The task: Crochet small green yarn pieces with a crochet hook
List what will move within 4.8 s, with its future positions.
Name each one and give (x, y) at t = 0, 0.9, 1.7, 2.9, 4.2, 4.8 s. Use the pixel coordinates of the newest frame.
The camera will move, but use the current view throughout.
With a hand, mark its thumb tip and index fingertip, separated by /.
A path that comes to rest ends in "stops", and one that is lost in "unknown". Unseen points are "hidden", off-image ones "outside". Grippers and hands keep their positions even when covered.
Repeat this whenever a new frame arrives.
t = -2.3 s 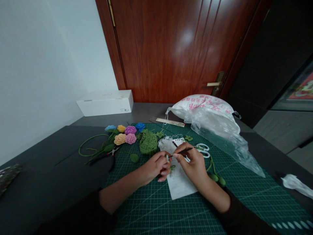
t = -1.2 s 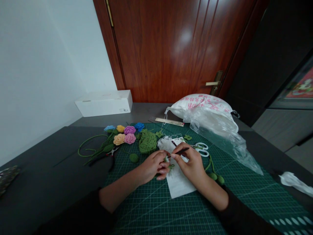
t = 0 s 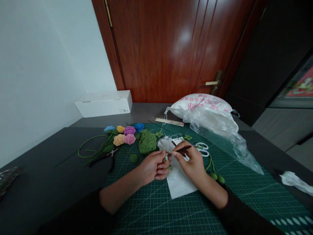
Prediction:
black tweezers: (180, 151) (180, 153) (182, 149) (182, 147) (203, 132) (198, 134)
right hand: (174, 151)/(175, 153) (174, 152)/(175, 155) (176, 150)/(177, 150) (177, 147)/(179, 148) (197, 132)/(196, 135) (195, 136)/(193, 137)

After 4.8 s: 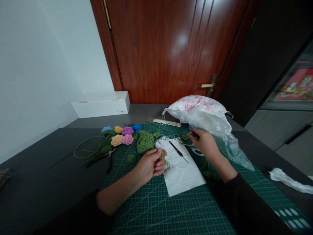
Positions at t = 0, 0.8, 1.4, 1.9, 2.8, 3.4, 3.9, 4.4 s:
black tweezers: (194, 134) (175, 142) (178, 144) (195, 133) (187, 138) (191, 139) (179, 143) hidden
wad of white fiber stuffing: (161, 143) (165, 140) (168, 146) (189, 133) hidden hidden hidden hidden
left hand: (164, 148)/(166, 155) (163, 148)/(163, 151) (165, 148)/(162, 153) (163, 147)/(160, 155) (164, 150)/(164, 156) (162, 148)/(166, 153) (160, 148)/(165, 151) (160, 147)/(165, 149)
right hand: (192, 137)/(189, 137) (172, 145)/(169, 142) (172, 146)/(170, 144) (190, 133)/(191, 134) (179, 138)/(181, 144) (189, 130)/(179, 135) (179, 138)/(180, 142) unknown

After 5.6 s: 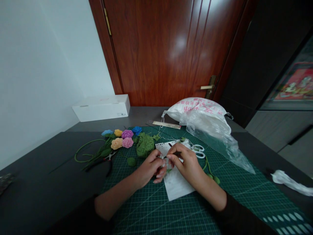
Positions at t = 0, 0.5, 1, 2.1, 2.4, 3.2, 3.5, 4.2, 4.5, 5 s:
black tweezers: (174, 155) (175, 152) (172, 155) (175, 149) (174, 151) (175, 150) (176, 148) (171, 155) (173, 153) (175, 151)
small tuft of white stuffing: (167, 163) (163, 162) (167, 163) (161, 157) (162, 157) (163, 159) (162, 158) (165, 161) (164, 159) (162, 159)
left hand: (167, 161)/(164, 158) (165, 160)/(163, 158) (166, 161)/(163, 159) (165, 158)/(163, 157) (167, 159)/(163, 158) (166, 157)/(164, 159) (165, 153)/(164, 158) (166, 155)/(165, 160) (168, 161)/(167, 160) (166, 160)/(164, 158)
right hand: (168, 153)/(170, 159) (173, 149)/(175, 155) (167, 154)/(169, 160) (171, 148)/(174, 150) (169, 150)/(171, 154) (172, 149)/(173, 153) (173, 147)/(175, 151) (167, 155)/(167, 159) (168, 153)/(168, 157) (172, 151)/(172, 154)

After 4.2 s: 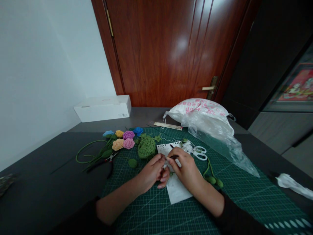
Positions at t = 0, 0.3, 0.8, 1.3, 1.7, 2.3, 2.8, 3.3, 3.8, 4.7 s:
black tweezers: (173, 157) (175, 155) (178, 153) (175, 157) (174, 156) (174, 156) (177, 154) (176, 154) (180, 149) (183, 149)
left hand: (168, 157)/(167, 162) (170, 163)/(169, 162) (167, 161)/(166, 160) (168, 161)/(166, 161) (170, 163)/(166, 162) (170, 164)/(166, 163) (168, 163)/(167, 161) (173, 169)/(168, 165) (169, 160)/(165, 159) (169, 162)/(162, 160)
right hand: (170, 157)/(169, 161) (171, 155)/(170, 159) (174, 153)/(174, 156) (171, 156)/(170, 160) (171, 156)/(170, 160) (169, 157)/(168, 162) (174, 154)/(174, 157) (170, 154)/(173, 158) (176, 148)/(179, 151) (179, 147)/(180, 152)

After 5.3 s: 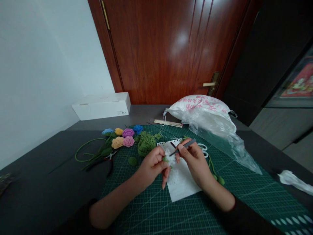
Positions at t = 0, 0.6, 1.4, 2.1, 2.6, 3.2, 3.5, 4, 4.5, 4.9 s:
small green crocheted bud: (165, 159) (166, 163) (166, 161) (167, 165) (169, 169) (167, 166) (164, 161) (165, 163) (167, 170) (164, 163)
small tuft of white stuffing: (171, 159) (171, 163) (171, 163) (172, 165) (174, 169) (173, 167) (170, 163) (172, 165) (173, 170) (171, 164)
left hand: (170, 164)/(164, 160) (173, 167)/(169, 163) (171, 164)/(164, 160) (171, 168)/(164, 163) (171, 173)/(168, 169) (175, 172)/(169, 165) (172, 166)/(165, 162) (173, 169)/(165, 164) (170, 178)/(169, 171) (171, 168)/(165, 164)
right hand: (179, 146)/(180, 151) (174, 151)/(177, 154) (184, 145)/(185, 148) (180, 149)/(182, 151) (178, 151)/(180, 155) (174, 151)/(177, 154) (183, 145)/(184, 148) (179, 149)/(181, 152) (173, 154)/(176, 159) (179, 146)/(181, 151)

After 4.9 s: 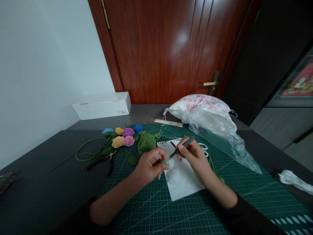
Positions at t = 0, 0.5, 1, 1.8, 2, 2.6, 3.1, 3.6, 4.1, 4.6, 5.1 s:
left hand: (171, 167)/(164, 163) (171, 167)/(164, 162) (169, 174)/(168, 169) (168, 169)/(165, 163) (168, 169)/(165, 164) (168, 169)/(166, 164) (166, 172)/(166, 167) (168, 168)/(164, 164) (170, 170)/(166, 165) (169, 173)/(169, 168) (168, 166)/(163, 160)
right hand: (178, 145)/(181, 150) (178, 149)/(180, 152) (172, 151)/(176, 156) (178, 148)/(179, 151) (177, 147)/(180, 151) (176, 147)/(179, 153) (170, 155)/(174, 159) (181, 147)/(180, 149) (178, 147)/(181, 151) (172, 152)/(175, 156) (180, 148)/(180, 150)

